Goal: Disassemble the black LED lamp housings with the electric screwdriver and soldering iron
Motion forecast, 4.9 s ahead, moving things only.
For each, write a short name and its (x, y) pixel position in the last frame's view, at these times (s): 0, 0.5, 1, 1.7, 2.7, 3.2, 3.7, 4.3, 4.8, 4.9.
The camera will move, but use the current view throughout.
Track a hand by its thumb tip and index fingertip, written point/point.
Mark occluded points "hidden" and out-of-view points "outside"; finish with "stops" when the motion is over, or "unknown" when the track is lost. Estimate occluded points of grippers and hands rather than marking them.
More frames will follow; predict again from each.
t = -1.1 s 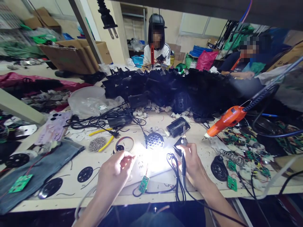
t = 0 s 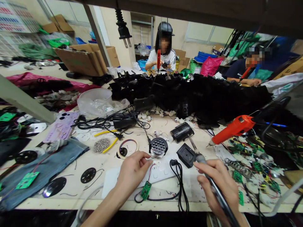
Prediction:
soldering iron: (211, 182) (192, 187) (186, 180) (187, 181) (198, 194) (196, 195) (189, 193) (185, 191) (187, 192) (189, 192)
left hand: (151, 160)/(150, 161) (154, 160)/(155, 161) (154, 159)/(155, 164) (155, 160)/(155, 165) (153, 165)/(156, 165) (154, 166)/(154, 172) (150, 167)/(152, 171) stops
right hand: (199, 175)/(194, 165) (180, 178)/(173, 171) (176, 171)/(170, 166) (176, 171)/(171, 166) (189, 186)/(182, 180) (187, 187)/(181, 181) (179, 185)/(179, 182) (175, 183)/(176, 185) (177, 183)/(178, 186) (180, 183)/(180, 185)

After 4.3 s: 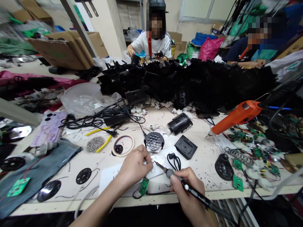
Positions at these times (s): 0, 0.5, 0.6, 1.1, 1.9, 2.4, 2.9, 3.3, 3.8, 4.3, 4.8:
soldering iron: (184, 185) (185, 186) (188, 186) (189, 186) (190, 187) stops
left hand: (147, 162)/(150, 166) (148, 163)/(150, 166) (148, 163)/(150, 166) (149, 159)/(150, 165) (141, 158)/(144, 159) (147, 158)/(146, 158) (149, 161)/(150, 162) (141, 159)/(152, 163) (140, 160)/(150, 163) (146, 160)/(153, 162) (149, 161)/(155, 159)
right hand: (172, 178)/(174, 179) (175, 178)/(176, 180) (178, 178)/(178, 179) (179, 179)/(179, 179) (180, 178)/(180, 179) (181, 181)/(182, 181) stops

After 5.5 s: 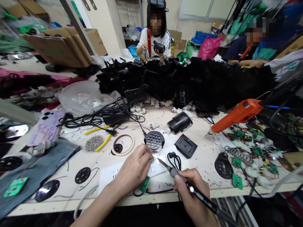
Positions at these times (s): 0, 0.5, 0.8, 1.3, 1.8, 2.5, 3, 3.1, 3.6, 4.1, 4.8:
soldering iron: (187, 185) (184, 183) (183, 183) (182, 183) (181, 185) (193, 187) (200, 192) (207, 193) outside (264, 174) (264, 174)
black power cord with plug: (175, 162) (175, 162) (175, 162) (175, 162) (175, 162) (175, 162) (175, 162) (175, 162) (175, 162) (175, 162) (178, 173)
left hand: (151, 158)/(153, 160) (151, 159)/(153, 163) (150, 159)/(153, 163) (150, 160)/(153, 164) (150, 160)/(152, 165) (150, 161)/(152, 165) (150, 161)/(152, 165) (149, 161)/(152, 165) (150, 161)/(152, 163) (149, 162)/(152, 163) (136, 160)/(138, 159)
right hand: (177, 178)/(178, 177) (174, 177)/(176, 177) (173, 176)/(175, 176) (172, 177)/(174, 177) (173, 177)/(174, 179) (186, 179)/(186, 179) (191, 181)/(190, 182) (199, 181)/(197, 182) (295, 180)/(298, 191) (204, 174)/(198, 171) (184, 168)/(178, 168)

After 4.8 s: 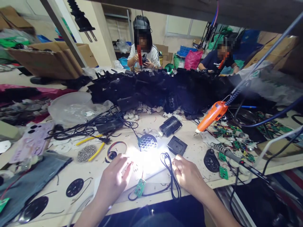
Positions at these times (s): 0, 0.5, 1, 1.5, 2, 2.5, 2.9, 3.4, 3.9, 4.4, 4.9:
black lamp housing: (148, 143) (148, 143) (147, 144) (147, 145) (148, 140) (141, 139) (142, 142) (145, 143) (142, 132) (145, 134) (143, 135)
green circuit board with wires: (140, 188) (140, 188) (140, 188) (140, 188) (140, 188) (140, 188) (140, 188) (140, 188) (150, 167) stops
round white LED plate: (151, 160) (151, 160) (151, 160) (151, 160) (151, 160) (151, 160) (151, 160) (151, 160) (163, 145) (168, 150) hidden
small motor with clear faceted lens: hidden hidden hidden hidden (149, 140) (141, 138) (142, 140) (147, 138) (166, 129) (178, 143) (177, 146)
black perforated disc: hidden hidden hidden hidden hidden hidden hidden hidden (167, 122) (180, 141) (178, 144)
left hand: (130, 163)/(133, 163) (132, 152)/(136, 143) unknown
right hand: (177, 167)/(171, 168) (176, 165)/(170, 168) (177, 166)/(171, 167) (177, 166)/(170, 168) (172, 156)/(167, 157) (152, 138)/(148, 140) (150, 137)/(149, 141) (155, 135)/(155, 139) (176, 130)/(176, 133) (183, 150)/(178, 151) (207, 124)/(219, 118)

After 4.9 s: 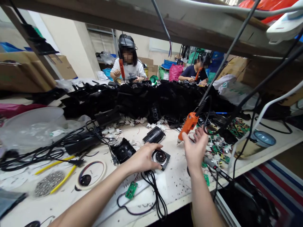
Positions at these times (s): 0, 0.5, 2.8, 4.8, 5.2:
orange electric screwdriver: (188, 125) (186, 131) (175, 135) (187, 155) (195, 156)
black perforated disc: (161, 156) (161, 157) (161, 157) (37, 211) (90, 207)
left hand: (162, 168)/(164, 146) (163, 167)/(165, 152) (159, 165)/(162, 158) (55, 207)/(52, 194) (96, 214)/(99, 195)
right hand: (185, 134)/(195, 127) (196, 132)/(179, 123) (194, 137)/(163, 136) (213, 158)/(188, 141) (217, 164)/(187, 147)

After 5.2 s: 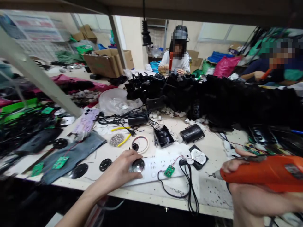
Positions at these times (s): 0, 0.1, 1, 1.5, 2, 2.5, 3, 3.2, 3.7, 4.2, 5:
orange electric screwdriver: (265, 173) (269, 172) (269, 154) (260, 157) (279, 165) (290, 169) (261, 159) (261, 158) (247, 146) (246, 147) (276, 161)
left hand: (141, 173)/(143, 161) (139, 173)/(141, 158) (214, 163)/(212, 158) (207, 169)/(205, 155) (194, 158)/(196, 146) (198, 161)/(201, 151) (197, 164)/(197, 150) (197, 163)/(198, 150) (198, 163)/(201, 152) (197, 163)/(201, 154) (203, 162)/(206, 151)
right hand: outside/(247, 157) outside/(247, 156) outside/(251, 142) (297, 173)/(243, 145) outside/(251, 147) outside/(257, 146) (295, 176)/(239, 145) (297, 177)/(240, 144) (276, 153)/(229, 138) (278, 157)/(227, 139) outside/(248, 143)

